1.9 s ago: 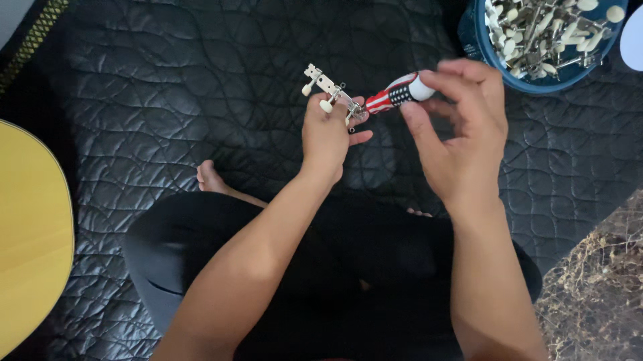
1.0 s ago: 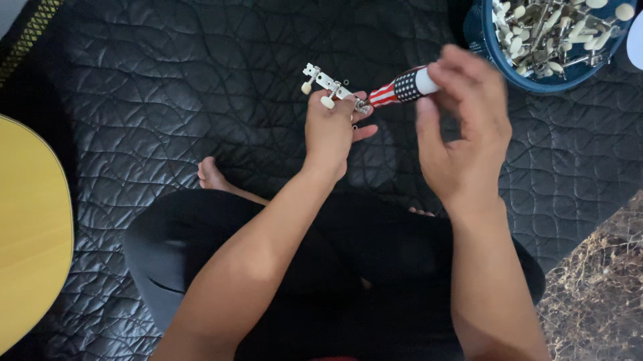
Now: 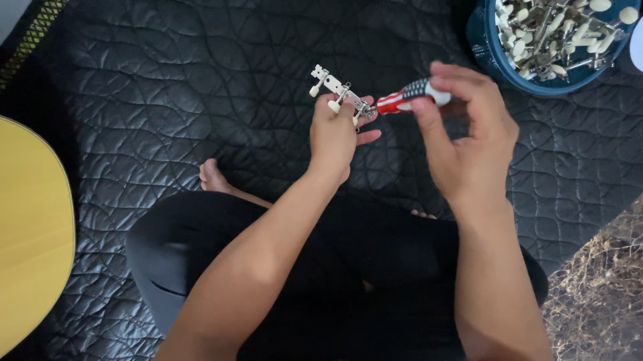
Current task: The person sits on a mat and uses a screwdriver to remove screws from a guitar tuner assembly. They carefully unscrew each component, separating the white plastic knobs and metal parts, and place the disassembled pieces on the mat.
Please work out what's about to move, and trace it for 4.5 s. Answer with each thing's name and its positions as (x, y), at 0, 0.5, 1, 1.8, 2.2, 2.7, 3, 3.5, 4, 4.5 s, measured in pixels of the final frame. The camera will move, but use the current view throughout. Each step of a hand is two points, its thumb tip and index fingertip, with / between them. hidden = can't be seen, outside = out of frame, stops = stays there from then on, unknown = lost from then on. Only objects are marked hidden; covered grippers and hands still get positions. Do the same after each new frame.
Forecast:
flag-patterned screwdriver: (410, 97) (412, 89) (412, 97) (462, 90) (402, 133) (403, 117) stops
metal tuner plate: (343, 92) (340, 88) (340, 87) (343, 85) (335, 91) (314, 86) (312, 90) (314, 95) (319, 88) (325, 82)
white-knobbed tuning peg: (356, 119) (355, 117) (359, 118) (352, 114) (344, 124) (335, 118) (335, 119) (343, 120) (348, 113) (351, 108)
white-knobbed tuning peg: (336, 104) (333, 102) (333, 102) (334, 96) (322, 106) (305, 103) (306, 110) (309, 115) (312, 108) (313, 100)
white-knobbed tuning peg: (315, 89) (312, 88) (315, 85) (316, 79) (298, 87) (279, 92) (280, 100) (283, 109) (284, 104) (282, 95)
left hand: (347, 99)/(352, 95) (345, 95)/(349, 90) (351, 99)/(348, 90) (348, 91)/(353, 89) (349, 100)/(349, 88) (332, 89)/(328, 90) (328, 89)/(322, 100) (336, 92)/(331, 108) (335, 86)/(339, 76) (336, 72)/(346, 67)
right hand: (418, 98)/(433, 83) (437, 98)/(449, 62) (416, 104)/(448, 85) (486, 86)/(507, 53) (415, 101)/(417, 87) (334, 134)/(357, 124) (337, 128)/(355, 128) (337, 133)/(353, 136) (331, 114)/(354, 127) (348, 111)/(339, 143)

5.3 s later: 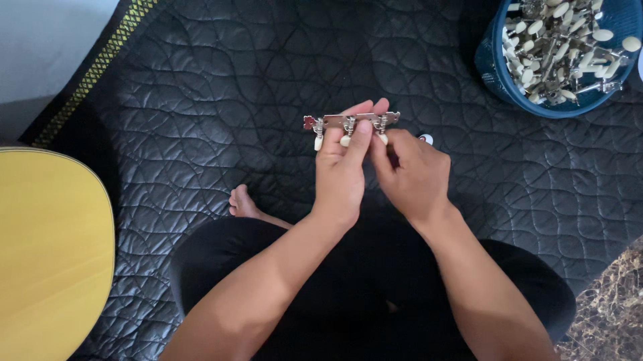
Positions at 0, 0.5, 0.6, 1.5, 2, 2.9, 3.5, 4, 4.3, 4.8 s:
metal tuner plate: (352, 121) (297, 91) (276, 83) (311, 66) (414, 156) (346, 166) (390, 132) (398, 137) (407, 143) (389, 134)
white-knobbed tuning peg: (383, 137) (403, 109) (379, 121) (312, 114) stops
white-knobbed tuning peg: (346, 139) (297, 111) (278, 102) hidden hidden hidden hidden (395, 157) (400, 168) (394, 154)
white-knobbed tuning peg: (318, 141) (271, 115) (255, 107) (290, 87) (402, 173) hidden hidden (368, 174) (375, 181) (369, 177)
left hand: (369, 123)/(372, 102) (308, 88)/(312, 73) (285, 80)/(290, 65) (300, 71)/(301, 44) (431, 194)/(408, 120) (358, 174)/(366, 176) (386, 146)/(390, 129) (374, 150)/(385, 145) (381, 156)/(392, 155) (368, 154)/(379, 155)
right hand: (373, 136)/(379, 144) (398, 113)/(389, 119) (375, 132)/(373, 128) (319, 106)/(328, 82) (410, 173)/(417, 153) (360, 187)/(359, 178) (399, 149)/(390, 142) (392, 160)/(382, 154) (409, 155)/(392, 180) (382, 161)/(397, 146)

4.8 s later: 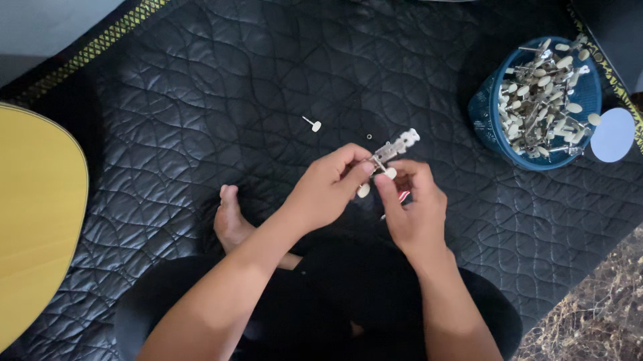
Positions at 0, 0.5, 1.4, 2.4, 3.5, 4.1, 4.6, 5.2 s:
metal tuner plate: (388, 152) (398, 152) (395, 159) (396, 165) (378, 154) (380, 152) (396, 166) (401, 188)
white-knobbed tuning peg: (389, 171) (404, 168) (395, 180) (392, 187) (379, 176) (380, 175) (391, 191) (390, 195)
white-knobbed tuning peg: (363, 190) (375, 182) (368, 197) (366, 197) (358, 195) (357, 194) (365, 204) hidden
left hand: (366, 168)/(375, 170) (372, 179)/(387, 152) (374, 174)/(387, 162) (375, 173)/(388, 173) (360, 166)/(371, 170) (359, 166)/(372, 168) (372, 176)/(387, 174) (386, 196)/(395, 192)
right hand: (377, 177)/(392, 165) (392, 172)/(410, 158) (391, 180)/(383, 181) (400, 172)/(389, 200) (372, 182)/(380, 169) (372, 183)/(383, 166) (399, 174)/(387, 203) (396, 194)/(391, 217)

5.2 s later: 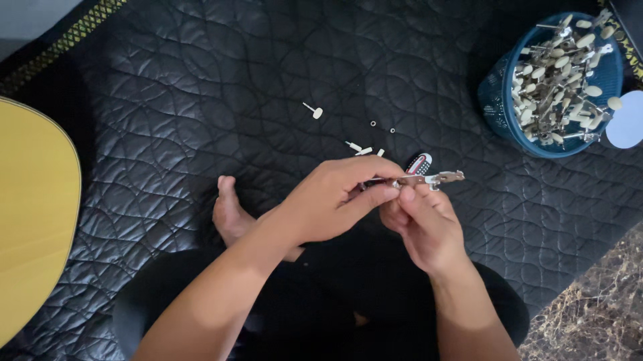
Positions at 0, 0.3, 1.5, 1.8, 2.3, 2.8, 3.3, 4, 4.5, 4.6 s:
metal tuner plate: (412, 180) (414, 182) (416, 197) (401, 209) (403, 161) (398, 163) (398, 171) (258, 71) (349, 124) (360, 134)
white-knobbed tuning peg: (398, 187) (399, 189) (414, 182) (410, 190) (407, 181) (395, 189) (423, 182) (319, 136) (309, 131) (309, 131)
white-knobbed tuning peg: hidden hidden hidden (388, 159) (381, 204) (366, 205) (365, 213) (297, 108) (368, 161) (370, 174)
left hand: (395, 189)/(405, 185) (398, 191)/(412, 185) (383, 180)/(387, 175) (376, 174)/(379, 173) (385, 191)/(392, 176) (374, 175)/(385, 186) (376, 182)/(385, 195) (268, 96)/(279, 84) (346, 139)/(355, 138) (355, 147)/(367, 150)
right hand: (405, 186)/(399, 209) (408, 191)/(405, 220) (419, 208)/(399, 172) (403, 201)/(399, 178) (409, 182)/(396, 189) (381, 195)/(393, 177) (445, 166)/(418, 198) (318, 140)/(319, 132) (366, 170)/(360, 147) (371, 182)/(369, 160)

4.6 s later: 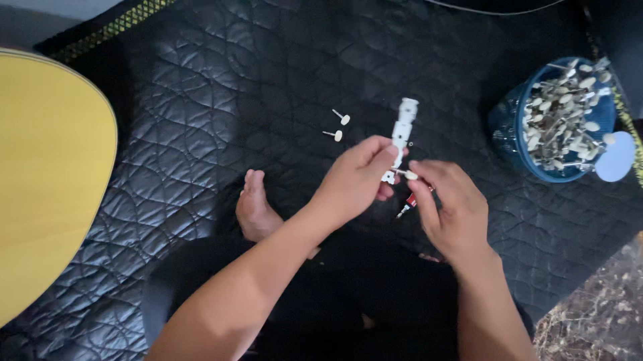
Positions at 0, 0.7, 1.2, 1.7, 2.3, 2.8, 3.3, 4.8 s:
metal tuner plate: (400, 138) (450, 147) (439, 143) (431, 139) (439, 139) (437, 142) (445, 148) (322, 147)
white-knobbed tuning peg: (409, 174) (430, 187) (428, 185) (419, 182) (423, 184) (420, 185) (422, 192) (380, 175)
left hand: (395, 149)/(403, 154) (414, 183)/(438, 166) (410, 184)/(429, 168) (405, 174)/(423, 169) (405, 176)/(427, 169) (406, 176)/(424, 173) (409, 182)/(429, 177) (282, 74)/(300, 102)
right hand: (408, 182)/(410, 162) (440, 177)/(419, 207) (425, 187)/(421, 179) (416, 191)/(423, 168) (415, 192)/(422, 172) (412, 196)/(423, 174) (411, 196)/(413, 185) (380, 181)/(374, 172)

